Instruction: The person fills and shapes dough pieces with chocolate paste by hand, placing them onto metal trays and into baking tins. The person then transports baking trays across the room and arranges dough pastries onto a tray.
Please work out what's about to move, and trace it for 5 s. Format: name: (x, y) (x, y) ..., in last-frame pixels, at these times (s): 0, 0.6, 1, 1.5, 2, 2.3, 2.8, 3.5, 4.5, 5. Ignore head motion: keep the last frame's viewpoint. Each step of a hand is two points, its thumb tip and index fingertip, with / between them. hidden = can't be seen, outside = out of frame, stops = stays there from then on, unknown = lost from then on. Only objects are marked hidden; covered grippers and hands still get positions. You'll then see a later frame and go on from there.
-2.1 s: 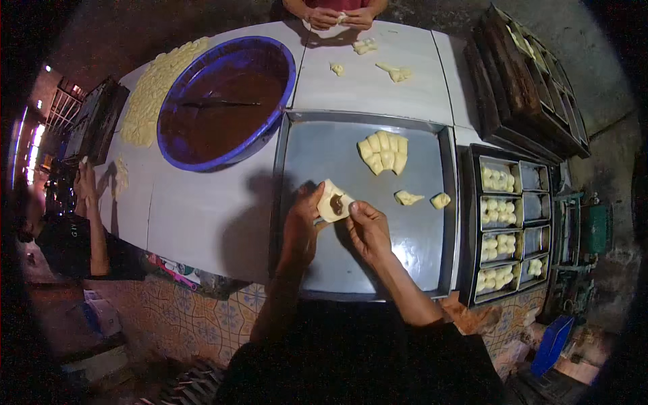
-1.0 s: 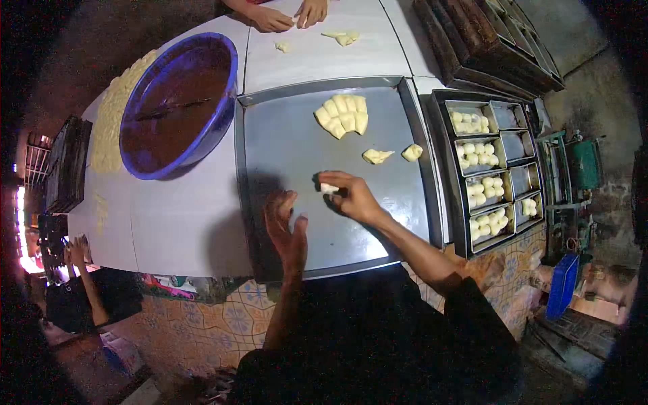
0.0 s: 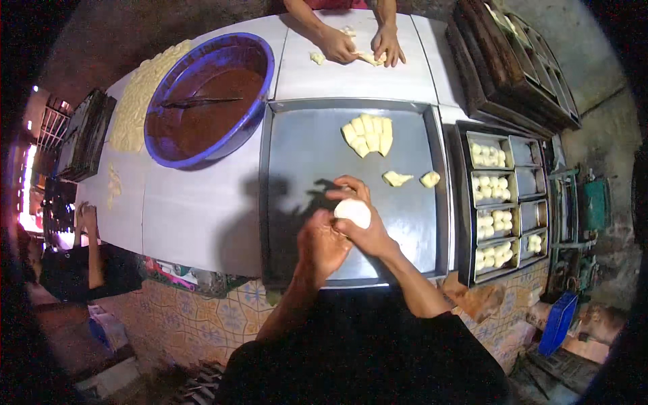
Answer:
filled dough piece: (352, 213) (233, 128) (330, 186) (369, 224) (365, 235) (352, 189) stops
pointed dough piece: (397, 178) (397, 178) (397, 178) (397, 178) (397, 178) (397, 178) (394, 186) (355, 213) (329, 183) (369, 226)
left hand: (318, 202)/(348, 198) (227, 87)/(235, 124) (324, 189)/(325, 171) (361, 227)/(363, 214) (363, 230)/(357, 200) (342, 207)/(331, 187) (349, 204)/(342, 184) (315, 202)/(354, 198) (313, 178)/(323, 171) (367, 223)/(365, 217)
right hand: (334, 225)/(338, 178) (341, 203)/(354, 158) (348, 185)/(337, 180) (377, 218)/(376, 208) (363, 224)/(355, 209) (364, 194)/(349, 178) (395, 191)/(394, 180) (339, 225)/(338, 182) (344, 191)/(340, 182) (361, 230)/(358, 217)

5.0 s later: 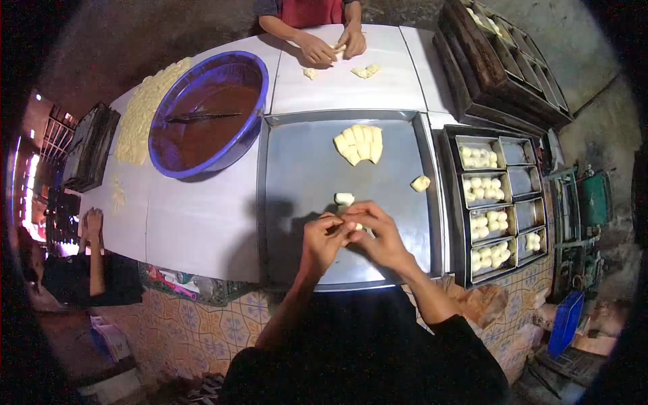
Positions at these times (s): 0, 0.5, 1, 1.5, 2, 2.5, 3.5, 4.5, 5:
filled dough piece: (344, 210) (344, 210) (344, 210) (344, 210) (344, 210) (344, 210) (344, 210) (331, 205) (494, 248)
filled dough piece: (344, 199) (344, 199) (344, 199) (344, 199) (344, 199) (344, 199) (344, 199) (337, 198) (505, 242)
pointed dough piece: (357, 226) (362, 218) (362, 212) (362, 212) (362, 212) (362, 212) (362, 212) (333, 212) (492, 254)
small dough piece: (420, 183) (420, 183) (417, 181) (354, 226) (223, 115) (298, 178) (362, 234) hidden (503, 249)
left hand: (355, 224)/(354, 219) (341, 224)/(339, 215) (337, 219)/(340, 215) (355, 221)/(358, 219) (223, 96)/(227, 117) (254, 161)/(290, 168) (351, 234)/(337, 213) (322, 197)/(322, 180) (311, 196)/(316, 188)
right hand: (350, 230)/(347, 218) (362, 225)/(360, 194) (407, 191)/(407, 175) (347, 223)/(337, 208) (347, 218)/(349, 175) (335, 185)/(325, 181) (357, 232)/(355, 209) (340, 218)/(337, 198) (517, 239)/(508, 231)

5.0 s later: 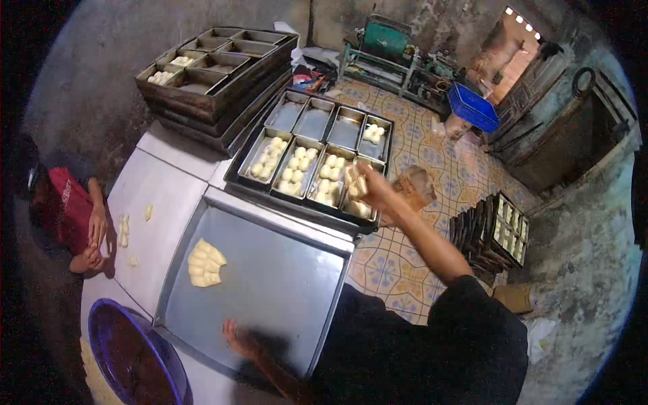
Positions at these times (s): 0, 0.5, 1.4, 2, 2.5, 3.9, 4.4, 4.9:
filled dough piece: (353, 188) (358, 156) (365, 153) (370, 151) (368, 147) hidden hidden hidden
filled dough piece: (352, 176) (361, 147) (364, 146) (367, 145) (367, 145) hidden hidden hidden
small dough piece: (359, 179) (365, 150) (370, 152) (373, 153) hidden hidden hidden hidden
pale dough piece: hidden hidden hidden hidden hidden (266, 313) (142, 346) (223, 317)
left hand: (237, 324)/(232, 316) (244, 324)/(236, 321) (393, 155)/(375, 143) (393, 167)/(379, 155) (279, 284)/(269, 277) (259, 312)/(257, 305) (123, 345)/(136, 333) (181, 349)/(197, 317)
right hand: (360, 158)/(347, 165) (384, 135)/(381, 127) (375, 133)/(368, 124) (381, 146)/(370, 140) (353, 197)/(340, 183) (252, 299)/(243, 301) (254, 336)/(219, 300) (233, 312)/(226, 311)

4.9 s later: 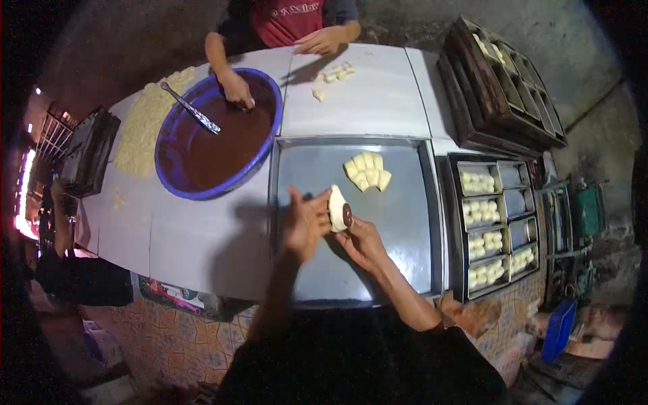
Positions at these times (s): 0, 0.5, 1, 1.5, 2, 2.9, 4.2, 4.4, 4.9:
pale dough piece: (339, 210) (353, 254) (360, 254) (364, 233) stops
pale dough piece: (384, 180) (384, 180) (384, 180) (377, 184) (351, 245) (247, 146) (370, 223) (363, 221) hidden
pale dough piece: hidden hidden hidden hidden (371, 180) (371, 180) (371, 180) (371, 180) (367, 210)
left hand: (284, 181)/(323, 184) (350, 252)/(351, 248) (359, 256)/(351, 239) (331, 232)/(332, 229) (346, 241)/(348, 232) (240, 126)/(261, 151) (341, 240)/(335, 230) (342, 230)/(346, 228) (322, 233)/(324, 225)
right hand: (347, 216)/(340, 208) (364, 254)/(362, 244) (362, 257)/(362, 231) (376, 191)/(378, 178) (356, 232)/(351, 226) (345, 219)/(347, 194) (370, 231)/(364, 219) (381, 223)/(368, 209) (356, 210)/(359, 208)

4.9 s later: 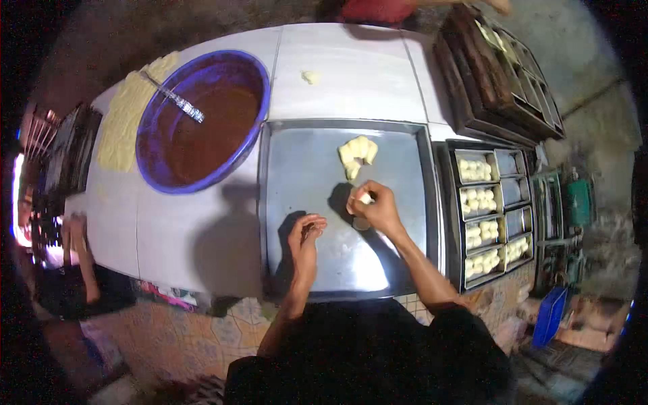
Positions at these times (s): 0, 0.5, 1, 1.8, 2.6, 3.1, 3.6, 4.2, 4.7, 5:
pale dough piece: (364, 198) (349, 242) (222, 127) (328, 211) (371, 256) (380, 226) stops
dough wedge: (352, 170) (352, 170) (352, 170) (352, 170) (352, 170) (359, 170) (283, 235) stops
dough wedge: hidden hidden hidden hidden (372, 150) (372, 150) (372, 150) (393, 209) (390, 163) (390, 163)
oblong dough piece: hidden hidden hidden hidden hidden hidden hidden (355, 171) (340, 171) (338, 244)
left hand: (317, 223)/(318, 215) (338, 234)/(341, 227) (210, 106)/(230, 120) (329, 223)/(319, 198) (360, 255)/(355, 235) (323, 230)/(322, 223) (274, 225)/(273, 220) (343, 219)/(344, 212) (324, 233)/(318, 220) (328, 243)/(324, 233)
right hand: (352, 198)/(355, 195) (348, 223)/(337, 215) (356, 224)/(348, 174) (340, 225)/(334, 209) (369, 256)/(365, 230) (357, 177)/(359, 163) (352, 175)/(350, 166) (411, 210)/(392, 191) (334, 178)/(341, 169) (347, 243)/(338, 228)

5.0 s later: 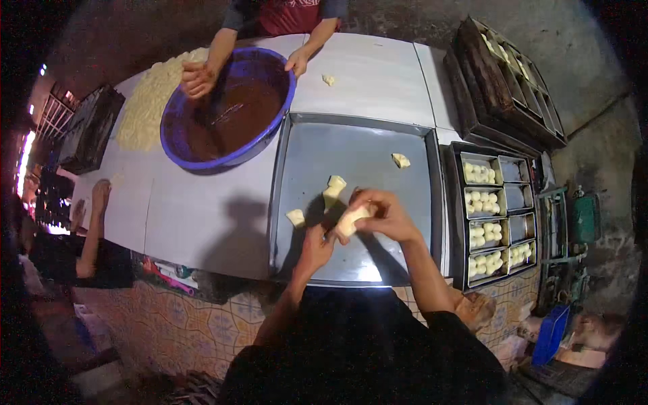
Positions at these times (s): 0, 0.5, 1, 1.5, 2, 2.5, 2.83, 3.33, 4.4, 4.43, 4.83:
oblong dough piece: (352, 220) (369, 155) stops
small dough piece: (337, 182) (333, 189) (438, 168) (415, 186) stops
pale dough piece: (331, 192) (329, 201) (331, 235) (350, 233) (369, 219) (372, 228) (351, 231) (247, 110) (365, 236) (365, 236) (385, 224)
left hand: (340, 230)/(337, 221) (331, 224)/(316, 201) (318, 219)/(330, 215) (343, 222)/(348, 208) (355, 226)/(348, 208) (365, 231)/(355, 210) (346, 224)/(351, 219) (251, 97)/(255, 104) (360, 229)/(361, 227) (363, 230)/(363, 229) (356, 233)/(351, 213)
right hand: (360, 221)/(354, 207) (339, 194)/(336, 183) (418, 192)/(427, 174) (353, 239)/(358, 205) (369, 225)/(368, 207) (374, 228)/(372, 212) (351, 222)/(344, 207) (355, 212)/(345, 177) (367, 229)/(364, 222) (368, 230)/(366, 225) (385, 227)/(380, 211)

